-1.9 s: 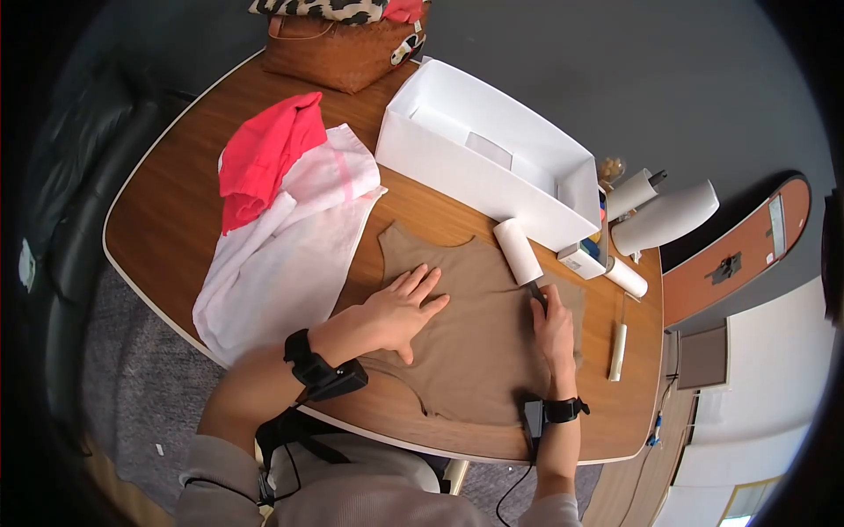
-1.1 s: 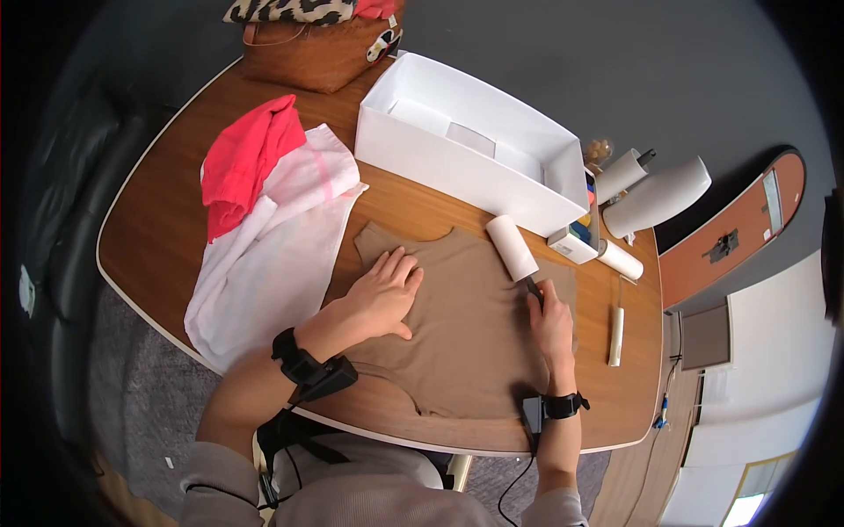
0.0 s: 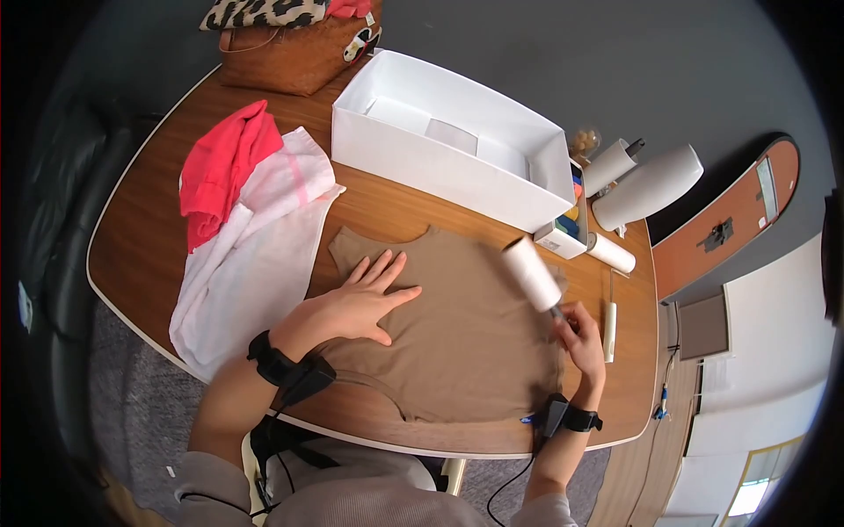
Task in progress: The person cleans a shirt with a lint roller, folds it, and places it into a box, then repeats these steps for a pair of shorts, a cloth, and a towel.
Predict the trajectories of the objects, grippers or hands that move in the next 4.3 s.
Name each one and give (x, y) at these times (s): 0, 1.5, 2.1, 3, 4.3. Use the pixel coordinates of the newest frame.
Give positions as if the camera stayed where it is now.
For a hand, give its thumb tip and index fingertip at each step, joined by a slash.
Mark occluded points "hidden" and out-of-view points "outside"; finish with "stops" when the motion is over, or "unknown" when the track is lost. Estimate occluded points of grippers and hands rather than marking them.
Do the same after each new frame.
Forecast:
white lint roller with gray handle: (534, 278) (578, 289) (562, 305) (567, 310) (512, 366)
right hand: (555, 323)/(557, 317) (588, 330)/(591, 328) (578, 343)/(581, 337) (581, 348)/(586, 343) (545, 388)/(545, 376)

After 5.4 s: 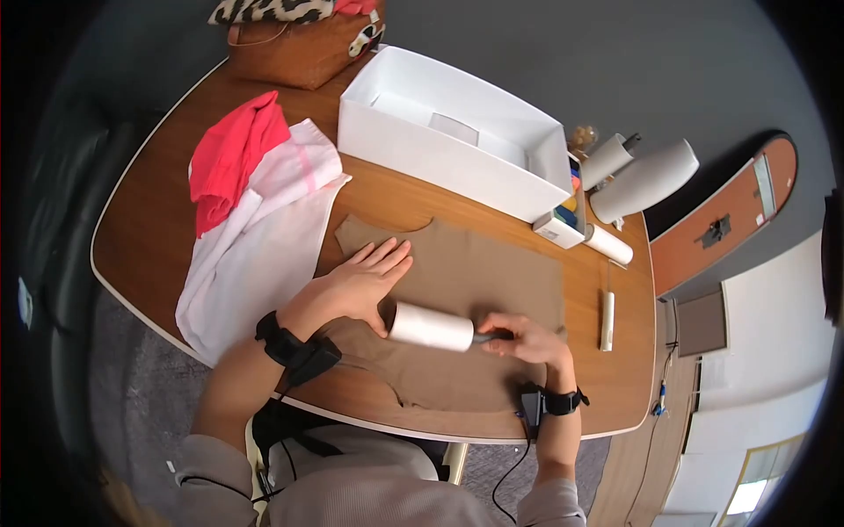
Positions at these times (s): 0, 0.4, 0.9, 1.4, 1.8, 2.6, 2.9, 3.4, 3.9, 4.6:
white lint roller with gray handle: (438, 329) (448, 425) (484, 327) (512, 406) (534, 334) (510, 394) (541, 369) (528, 401) (560, 335) (542, 428)
left hand: (379, 334)/(406, 259) (377, 334)/(408, 258) (376, 334)/(408, 259) (379, 338)/(416, 261) (477, 318)/(499, 281) (492, 334)/(514, 286) (508, 326)/(543, 299) (523, 321)/(542, 310) (508, 329)/(541, 307) (512, 330)/(547, 304)
right hand: (486, 347)/(482, 337) (497, 403)/(484, 391) (525, 350)/(523, 337) (553, 394)/(544, 382) (566, 354)/(562, 342) (548, 395)/(542, 380) (575, 386)/(574, 373) (566, 406)/(563, 393) (582, 366)/(584, 357) (577, 427)/(575, 415)

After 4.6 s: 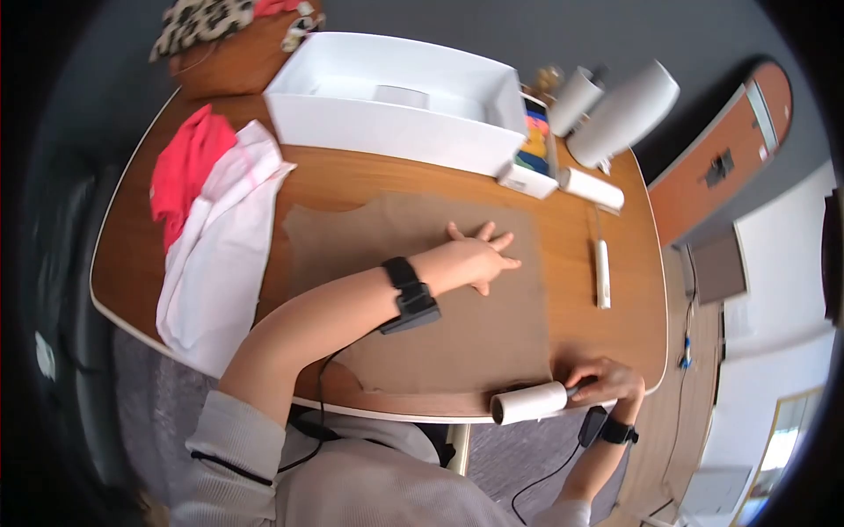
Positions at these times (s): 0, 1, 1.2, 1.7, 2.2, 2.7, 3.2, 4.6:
white lint roller with gray handle: (534, 402) (407, 187) (341, 244) (337, 202) (352, 183) (334, 257) (323, 363) (408, 194)
left hand: (482, 295)/(520, 261) (354, 315)/(376, 281) (354, 319)/(380, 283) unknown
right hand: (575, 398)/(571, 385) (441, 226)/(442, 217) (387, 255)/(382, 241) (374, 225)/(374, 216) (392, 220)/(388, 210) (383, 282)/(376, 270) (376, 341)/(361, 330) (445, 237)/(446, 221)

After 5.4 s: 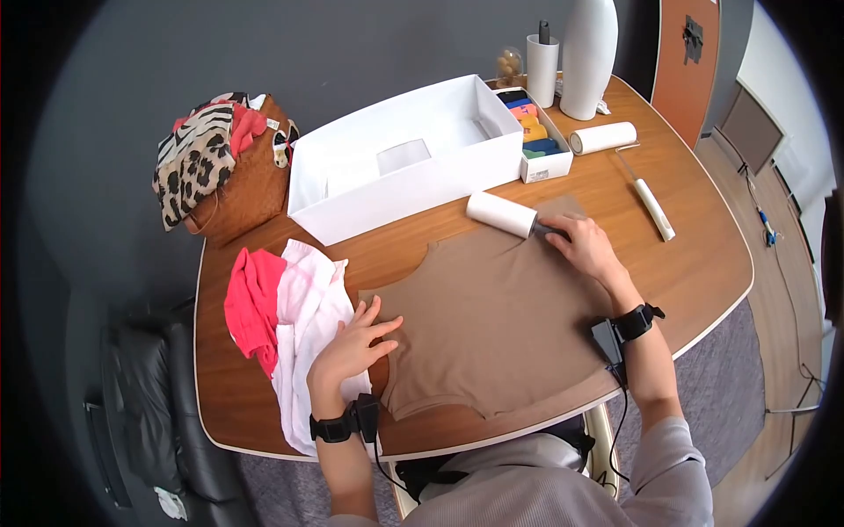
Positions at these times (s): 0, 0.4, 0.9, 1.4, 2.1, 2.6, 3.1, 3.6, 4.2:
white lint roller with gray handle: (506, 216) (511, 333) (526, 209) (510, 296) (518, 305) (520, 202) (453, 257) (479, 287) (407, 249)
right hand: (553, 236)/(546, 220) (559, 309)/(544, 303) (571, 236)/(564, 224) (561, 288)/(548, 282) (565, 288)/(553, 279) (567, 232)/(562, 227) (479, 328)/(481, 312) (542, 274)/(543, 226) unknown

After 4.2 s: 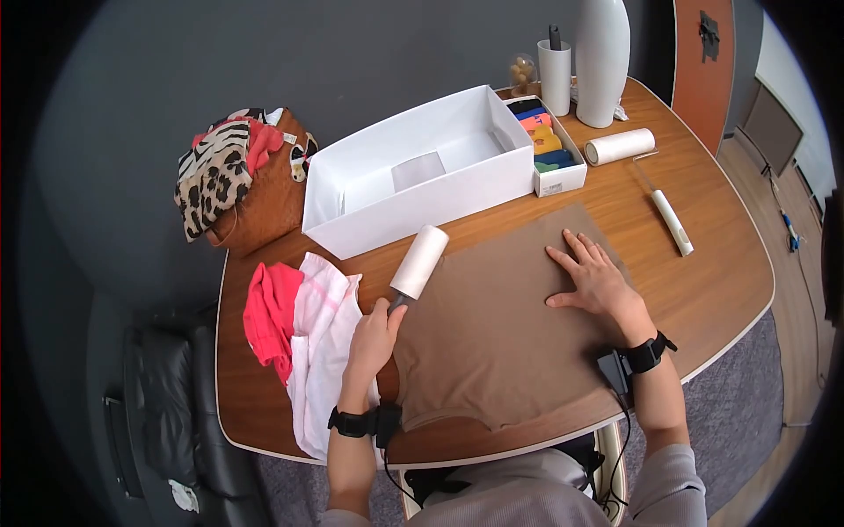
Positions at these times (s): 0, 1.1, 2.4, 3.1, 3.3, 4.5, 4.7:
white lint roller with gray handle: (417, 266) (394, 269) (454, 296) (460, 324) (458, 332) (532, 324) (538, 336)
left hand: (406, 309)/(390, 317) (388, 308)/(375, 319) (421, 333)/(402, 337) (422, 342)/(405, 346) (424, 353)/(405, 356) (493, 352)/(467, 352) (504, 356)/(478, 355)

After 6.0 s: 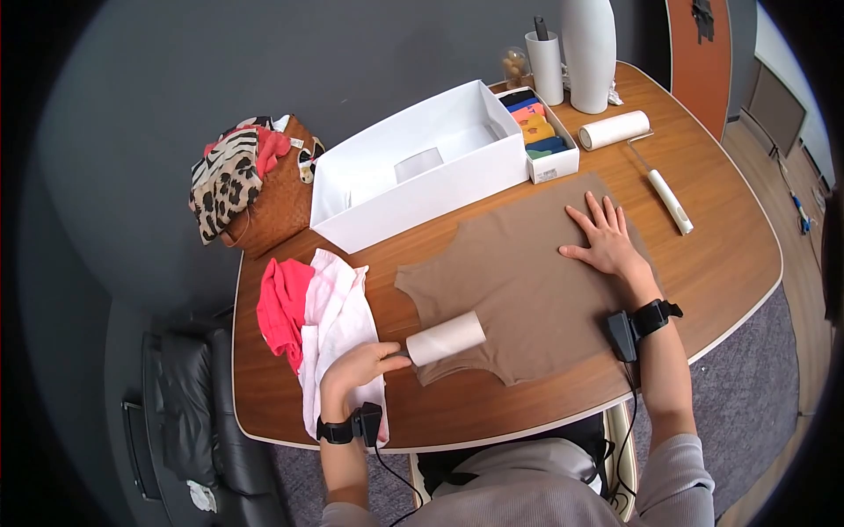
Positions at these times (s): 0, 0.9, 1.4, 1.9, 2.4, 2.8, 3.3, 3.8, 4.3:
white lint roller with gray handle: (440, 341) (525, 301) (547, 269) (512, 254) (586, 346) (609, 282) (621, 299) (524, 262) (518, 343)
left hand: (408, 363)/(396, 364) (495, 326)/(469, 326) (514, 291)/(493, 294) (488, 284)/(466, 288) (544, 344)/(527, 333) (577, 301)/(557, 294) (587, 314)/(566, 305) (496, 291)/(479, 293) (474, 350)/(458, 348)

